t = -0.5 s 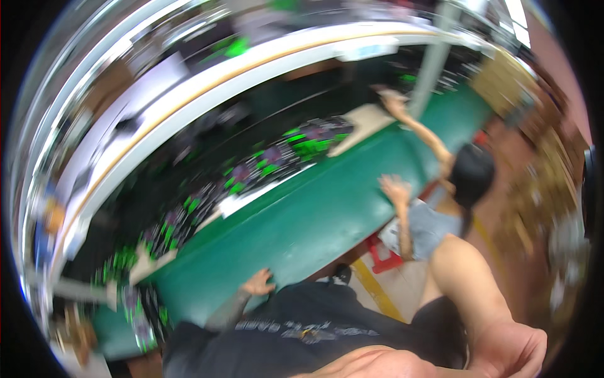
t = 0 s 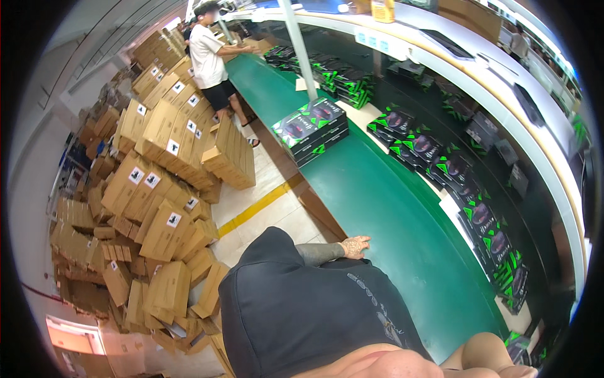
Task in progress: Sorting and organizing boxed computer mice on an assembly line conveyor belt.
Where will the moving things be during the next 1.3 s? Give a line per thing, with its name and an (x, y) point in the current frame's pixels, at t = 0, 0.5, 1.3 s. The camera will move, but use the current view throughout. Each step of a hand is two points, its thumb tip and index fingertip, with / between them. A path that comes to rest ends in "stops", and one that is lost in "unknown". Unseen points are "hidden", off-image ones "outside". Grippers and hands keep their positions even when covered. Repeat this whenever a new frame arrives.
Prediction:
left hand: (364, 255)/(368, 247) (374, 244)/(373, 242) (383, 206)/(379, 216)

